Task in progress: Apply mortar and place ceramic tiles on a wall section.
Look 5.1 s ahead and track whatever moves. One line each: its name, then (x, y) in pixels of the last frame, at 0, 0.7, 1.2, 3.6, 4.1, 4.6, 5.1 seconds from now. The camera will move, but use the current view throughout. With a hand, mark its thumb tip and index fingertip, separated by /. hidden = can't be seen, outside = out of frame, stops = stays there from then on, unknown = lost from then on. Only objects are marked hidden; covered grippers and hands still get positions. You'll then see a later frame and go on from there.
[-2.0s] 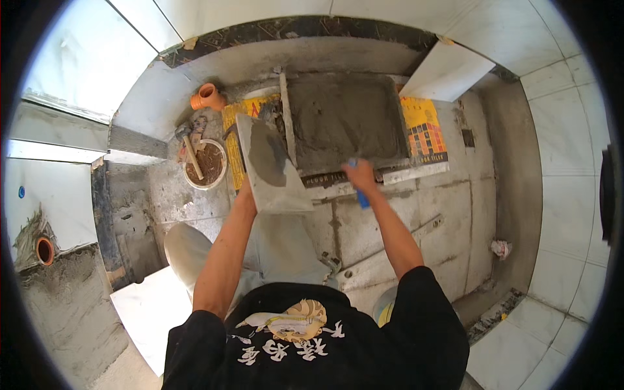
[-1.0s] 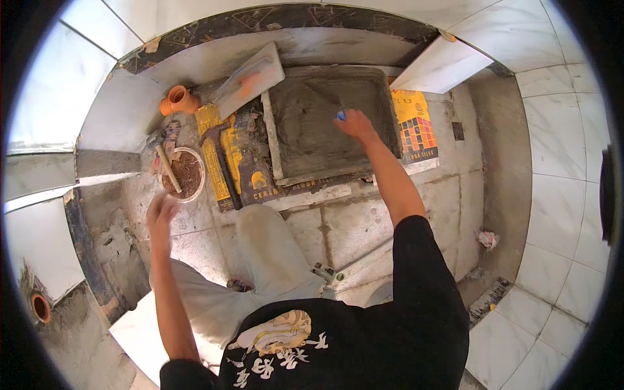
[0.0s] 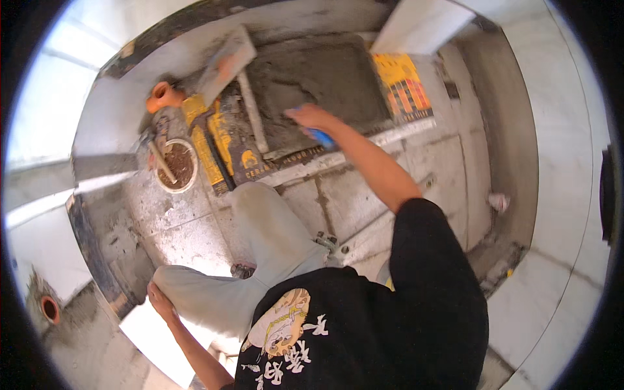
blue-handled trowel: (300, 117) (310, 139) (305, 148) stops
small blue water scoop: hidden hidden hidden (459, 311) (325, 106) (324, 78) (453, 298)
left hand: (152, 285)/(157, 280) (150, 248)/(149, 247) (144, 238)/(144, 234) (166, 224)/(166, 219) (171, 274)/(162, 265) (174, 278)/(164, 269) (167, 226)/(168, 219)
right hand: (287, 112)/(302, 125) (292, 145)/(297, 148) (355, 218)/(375, 223) (471, 310)/(465, 299) (319, 102)/(322, 94) (322, 72)/(332, 68) (461, 294)/(469, 295)

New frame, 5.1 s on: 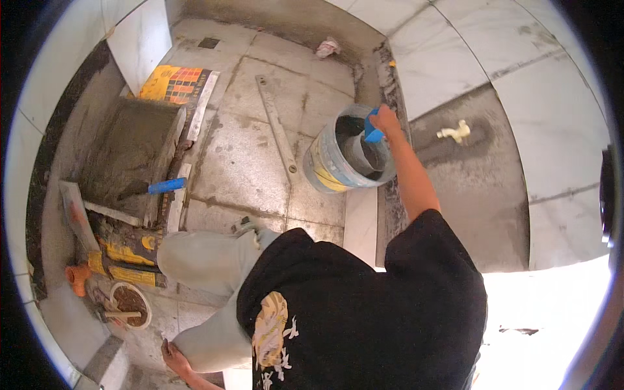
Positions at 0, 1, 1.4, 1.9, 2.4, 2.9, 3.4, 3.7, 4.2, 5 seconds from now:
gray plastering hawk float: (77, 213) (76, 213) (75, 235) (122, 325) (110, 331) (108, 326) (109, 336) (110, 337) (129, 367) (126, 354)
blue-handled trowel: (150, 188) (144, 189) (143, 134) (114, 139) (121, 147) (138, 115) (116, 171) (119, 160) (103, 154) (116, 180)
left hand: (169, 345)/(167, 342) (65, 225)/(72, 225) (78, 258)/(77, 250) (138, 353)/(138, 355) (126, 364)/(122, 357) (118, 348)/(116, 340) (124, 362)/(121, 353) (126, 361)/(125, 354) outside/(144, 386) (144, 375)/(137, 365)
right hand: (372, 116)/(381, 110) (163, 190)/(163, 176) (160, 133)/(157, 121) (125, 134)/(120, 128) (135, 141)/(139, 135) (150, 116)/(153, 113) (111, 165)/(113, 167) (128, 162)/(133, 154) (114, 144)/(110, 141) (138, 174)/(135, 172)

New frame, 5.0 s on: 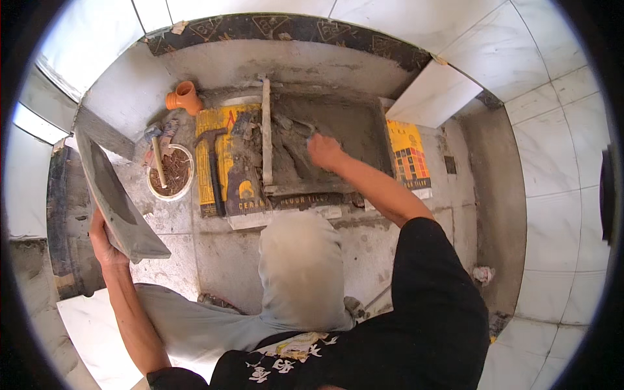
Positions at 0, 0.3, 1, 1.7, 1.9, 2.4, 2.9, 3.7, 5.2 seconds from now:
gray plastering hawk float: (115, 202) (117, 198) (111, 210) (113, 203) (110, 205) (117, 196) (102, 211) (122, 190) (50, 270)
blue-handled trowel: (308, 136) (310, 139) (305, 89) (314, 144) (362, 155) (390, 143) (354, 159) (334, 157) (349, 153)
left hand: (100, 210)/(109, 197) (104, 205)/(114, 194) (97, 215)/(107, 202) (97, 212)/(107, 201) (96, 214)/(106, 204) (97, 211)/(106, 201) (89, 221)/(98, 210) (106, 197)/(114, 186) (38, 281)/(40, 283)
right hand: (319, 159)/(319, 153) (320, 160)/(320, 154) (305, 97)/(305, 92) (326, 165)/(328, 159) (370, 170)/(372, 163) (377, 149)/(382, 149) (353, 166)/(358, 174) (331, 157)/(340, 171) (339, 158)/(353, 170)

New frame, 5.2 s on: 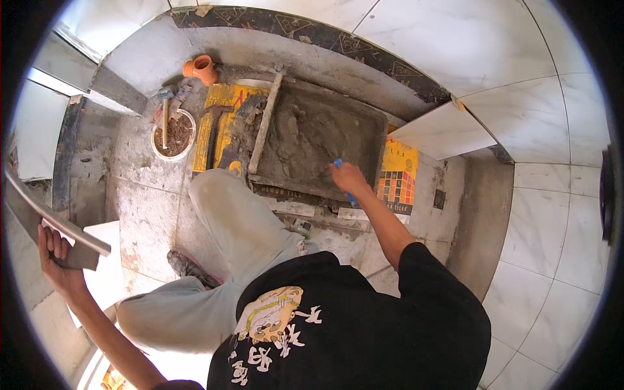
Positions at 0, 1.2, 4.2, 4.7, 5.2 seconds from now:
gray plastering hawk float: (54, 222) (88, 157) hidden (85, 146) (90, 133)
blue-handled trowel: (336, 162) (346, 172) (360, 172) (306, 159) (327, 162)
left hand: (42, 231)/(44, 234) (69, 153)/(69, 160) unknown
right hand: (325, 164)/(335, 178) (340, 175)/(354, 179) (369, 180)/(375, 177) (303, 161)/(304, 172) (324, 166)/(334, 174)

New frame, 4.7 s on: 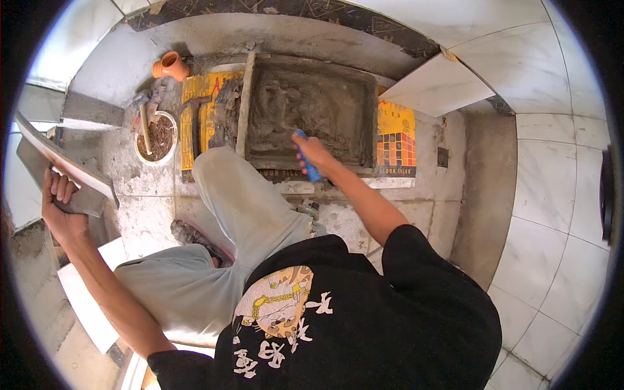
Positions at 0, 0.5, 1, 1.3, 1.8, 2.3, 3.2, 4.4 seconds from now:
gray plastering hawk float: (66, 171) (68, 156) (70, 158) (71, 157) (69, 160) (72, 161) (74, 151) (71, 171)
blue-handled trowel: (298, 134) (321, 134) (281, 124) (274, 135) (313, 133) (278, 112) (307, 134) (321, 142)
left hand: (51, 175)/(52, 177) (55, 163)/(55, 171) (53, 165)/(53, 175) (55, 164)/(56, 176) (56, 168)/(57, 183) (58, 167)/(59, 173) (59, 158)/(59, 168) (55, 176)/(56, 186)
right hand: (295, 136)/(298, 148) (319, 139)/(331, 146) (284, 123)/(287, 140) (268, 134)/(274, 151) (309, 134)/(316, 151) (275, 107)/(278, 123) (313, 141)/(325, 133) (320, 146)/(338, 147)

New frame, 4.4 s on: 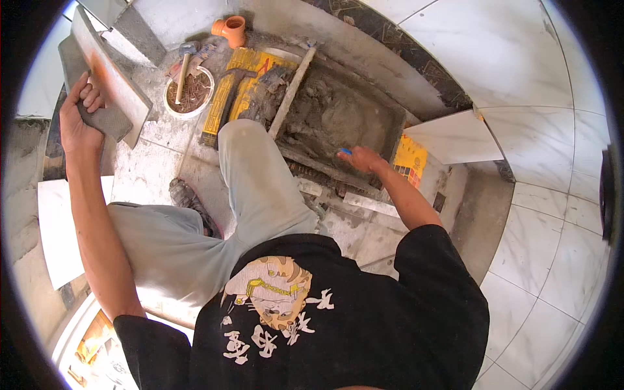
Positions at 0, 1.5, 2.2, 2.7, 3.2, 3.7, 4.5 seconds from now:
gray plastering hawk float: (103, 80) (101, 79) (115, 69) (106, 75) (102, 80) (105, 82) (106, 87)
blue-handled trowel: (340, 151) (306, 119) (302, 129) (325, 131) (333, 111) (325, 117) (326, 135)
left hand: (84, 77)/(81, 88) (82, 79)/(78, 91) (96, 67)/(92, 77) (81, 76)/(77, 87) (78, 81)/(77, 87) (84, 81)/(87, 79) (86, 82)/(89, 83)
right hand: (339, 154)/(353, 161) (301, 124)/(303, 133) (295, 137)/(299, 147) (334, 139)/(348, 132) (336, 119)/(350, 115) (330, 124)/(351, 121) (318, 135)/(343, 141)

